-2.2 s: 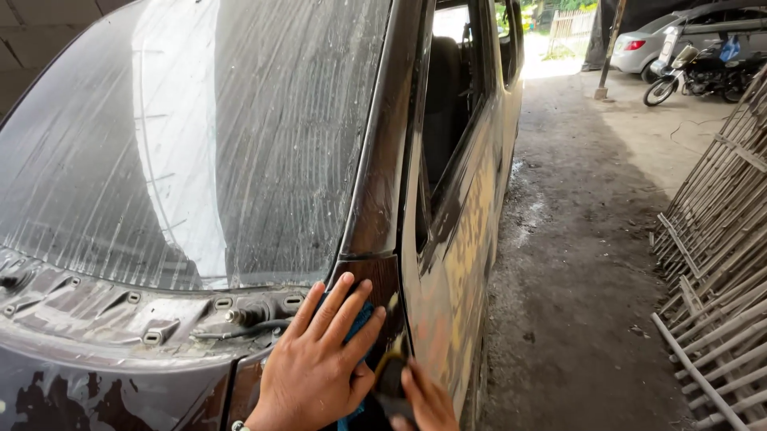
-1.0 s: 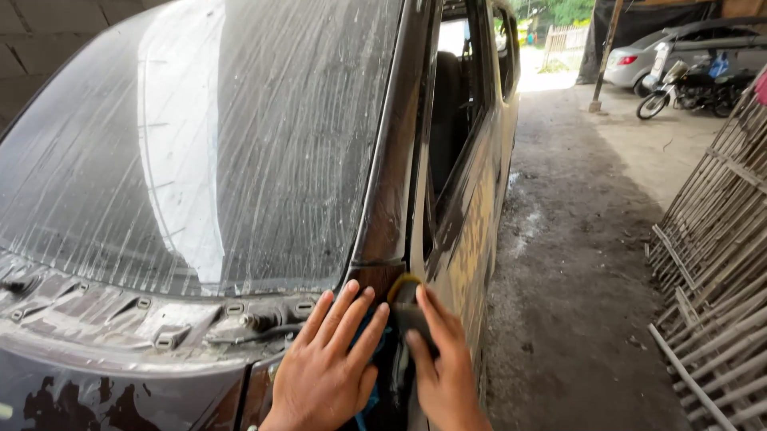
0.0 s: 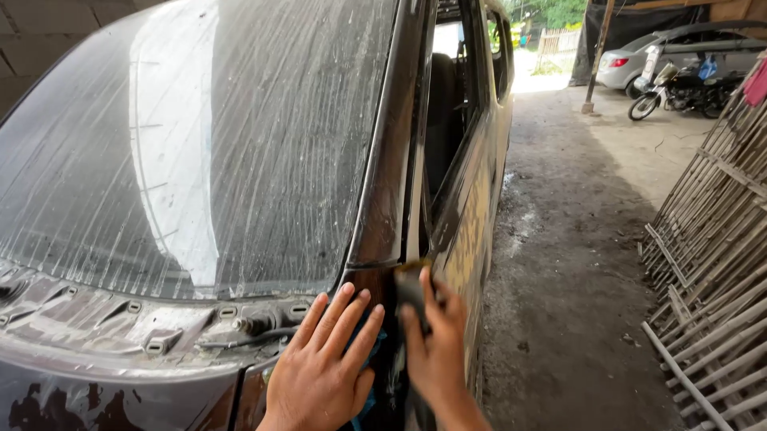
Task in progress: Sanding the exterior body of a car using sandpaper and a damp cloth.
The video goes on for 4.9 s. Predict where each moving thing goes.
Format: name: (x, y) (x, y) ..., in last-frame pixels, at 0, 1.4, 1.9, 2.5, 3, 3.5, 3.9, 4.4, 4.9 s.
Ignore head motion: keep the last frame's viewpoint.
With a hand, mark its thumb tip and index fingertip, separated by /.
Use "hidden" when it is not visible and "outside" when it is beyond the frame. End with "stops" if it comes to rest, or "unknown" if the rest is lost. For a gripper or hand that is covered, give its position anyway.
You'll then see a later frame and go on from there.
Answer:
sanding block wrapped in dark sandpaper: (413, 293) (417, 291) (422, 333) (434, 382) (431, 323) (435, 286) (437, 278) (440, 314) (436, 278)
blue cloth: (363, 377) (367, 376) (375, 351) (375, 355) (367, 372) (391, 355) stops
left hand: (368, 372)/(376, 308) (372, 365)/(380, 308) (397, 319)/(397, 276) (415, 379)/(431, 344) (403, 391)/(407, 344) (421, 378)/(416, 333) stops
right hand: (400, 326)/(417, 285) (409, 304)/(428, 265) (415, 353)/(432, 317) (429, 388)/(442, 368) (422, 338)/(433, 300) (430, 314)/(438, 276) (429, 308)/(440, 271) (429, 330)/(436, 294) (428, 306)/(440, 269)

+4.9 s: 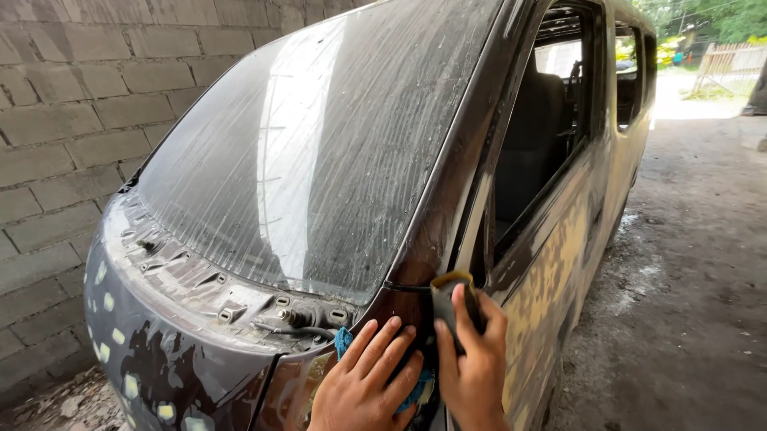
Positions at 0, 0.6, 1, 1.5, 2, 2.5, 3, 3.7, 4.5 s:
sanding block wrapped in dark sandpaper: (453, 306) (452, 304) (451, 297) (440, 327) (430, 358) (440, 359) (452, 327) (494, 384) (456, 412)
blue cloth: (386, 368) (380, 367) (376, 368) (370, 365) (368, 368) (369, 370) (368, 372) (404, 386) (406, 372)
left hand: (414, 400)/(416, 358) (414, 405)/(414, 358) (409, 402)/(405, 356) (402, 390)/(398, 348) (403, 392)/(398, 350) (402, 396)/(400, 355) (408, 402)/(406, 343) outside/(445, 370) (434, 415)/(437, 337)
right hand: (440, 333)/(458, 297) (440, 334)/(455, 297) (439, 326)/(452, 290) (435, 344)/(453, 307) (423, 378)/(432, 338) (426, 389)/(441, 355) (435, 355)/(458, 317) (497, 391)/(516, 362) (457, 421)/(472, 393)

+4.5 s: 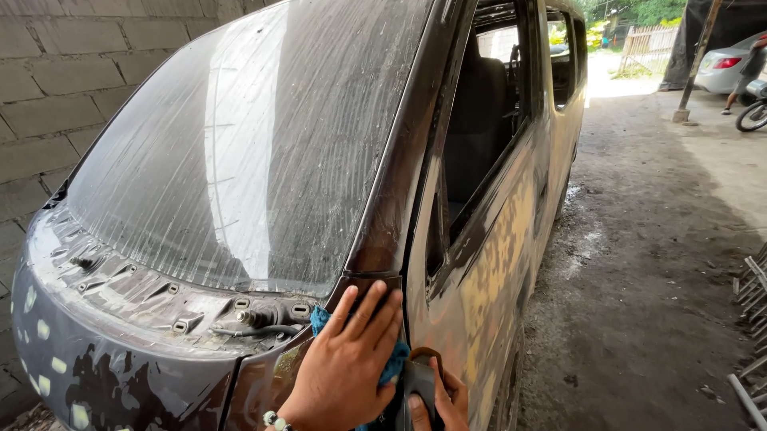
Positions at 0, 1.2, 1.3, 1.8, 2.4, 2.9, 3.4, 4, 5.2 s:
sanding block wrapped in dark sandpaper: (419, 383) (409, 343) (404, 356) (426, 372) (402, 396) (401, 370) (400, 383) (407, 371) (403, 397)
blue cloth: (362, 347) (333, 353) (331, 352) (332, 378) (332, 363) stops
left hand: (391, 383)/(389, 310) (368, 376)/(362, 335) (361, 370)/(357, 332) (372, 406)/(373, 347) (362, 376)/(364, 320) (371, 376)/(366, 322) (370, 374)/(367, 319) (368, 378)/(368, 321) (364, 376)/(363, 320)
right hand: (421, 390)/(434, 364) (399, 376)/(417, 342) (399, 371)/(418, 338) (419, 379)/(436, 351) (403, 359)/(421, 328) (392, 402)/(413, 372) (396, 388)/(416, 356) (402, 394)/(423, 366) (404, 393)/(421, 367)

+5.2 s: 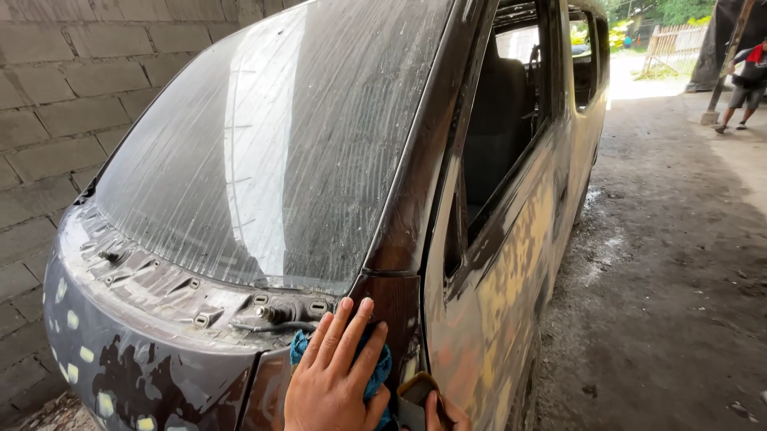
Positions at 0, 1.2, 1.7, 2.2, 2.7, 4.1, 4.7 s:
sanding block wrapped in dark sandpaper: (417, 402) (413, 367) (401, 366) (400, 377) (419, 373) (407, 376) (397, 369)
blue cloth: (344, 363) (319, 346) (333, 344) (337, 342) (345, 351) (330, 348) (317, 339)
left hand: (380, 381)/(381, 324) (332, 379)/(342, 338) (350, 368)/(357, 326) (353, 370)/(360, 326) (361, 383)/(367, 339) (347, 375)/(354, 329) (338, 370)/(345, 326)
right hand: (418, 399)/(436, 372) (406, 388)/(429, 367) (390, 375)/(415, 348) (401, 380)/(423, 355) (410, 390)/(436, 366) (394, 376)/(417, 356) (387, 366)/(410, 353)

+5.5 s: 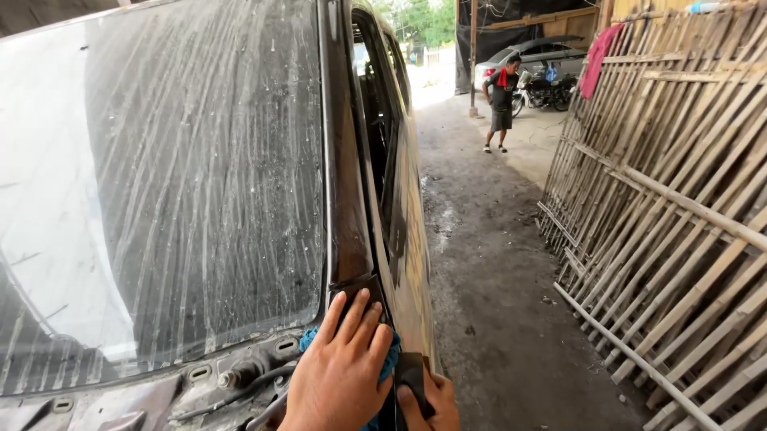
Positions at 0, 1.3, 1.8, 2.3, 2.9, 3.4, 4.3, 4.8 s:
sanding block wrapped in dark sandpaper: (412, 381) (395, 406) (399, 402) (402, 396) (389, 403) (394, 388) (397, 403) (452, 399)
blue cloth: (358, 359) (362, 366) (362, 364) (363, 362) (362, 362) (359, 363) (367, 364) (382, 375)
left hand: (391, 375)/(377, 333) (407, 383)/(382, 347) (400, 390)/(384, 341) (393, 389)/(387, 342) (390, 389)/(387, 342) (390, 398)/(386, 346) (392, 397)/(388, 342) (417, 377)/(409, 325)
right hand: (407, 375)/(416, 354) (412, 398)/(416, 390) (411, 399)/(404, 380) (404, 405)/(412, 370) (397, 408)/(403, 382) (398, 405)/(408, 374) (401, 389)/(411, 358) (429, 430)/(434, 410)

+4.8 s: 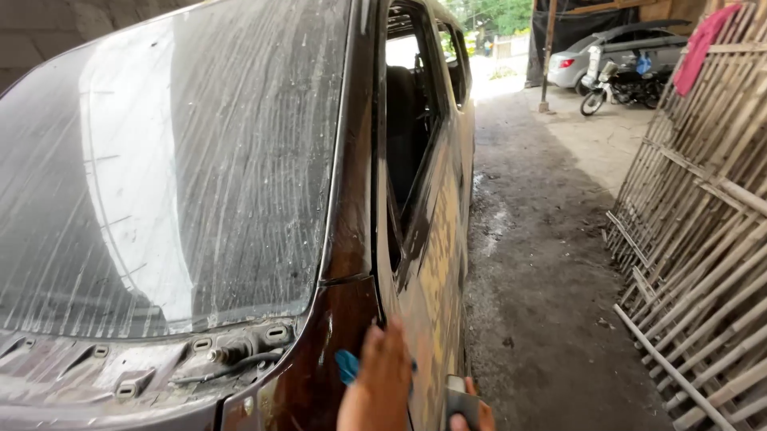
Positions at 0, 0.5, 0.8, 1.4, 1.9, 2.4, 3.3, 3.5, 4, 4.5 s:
sanding block wrapped in dark sandpaper: (460, 403) (428, 409) (407, 413) (373, 404) (375, 396) (349, 394) (351, 371) (353, 371) (350, 375) (345, 381)
blue cloth: (363, 369) (340, 376) (323, 409) (275, 397) (265, 362) (261, 355) (265, 352) stops
left hand: (399, 376)/(397, 324) (402, 391)/(401, 350) (374, 420)/(375, 363) (318, 417)/(325, 359) (291, 391)/(305, 342) (285, 376)/(298, 328) (291, 371)/(304, 319) stops

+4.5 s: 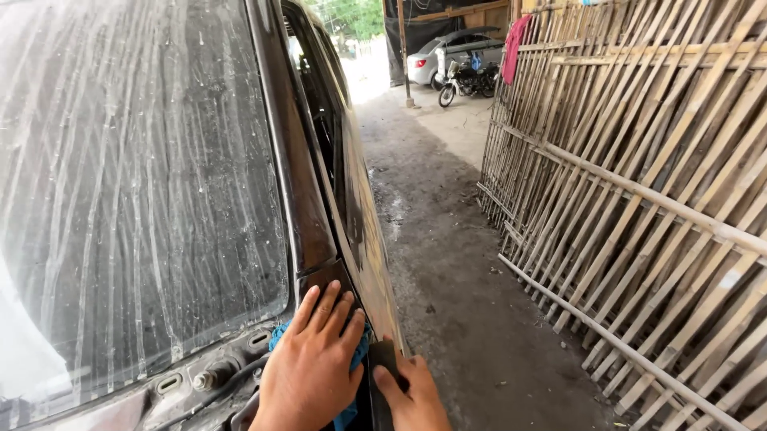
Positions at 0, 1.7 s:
blue cloth: (327, 358) (400, 313)
left hand: (360, 360)/(357, 307) (426, 315)/(408, 269)

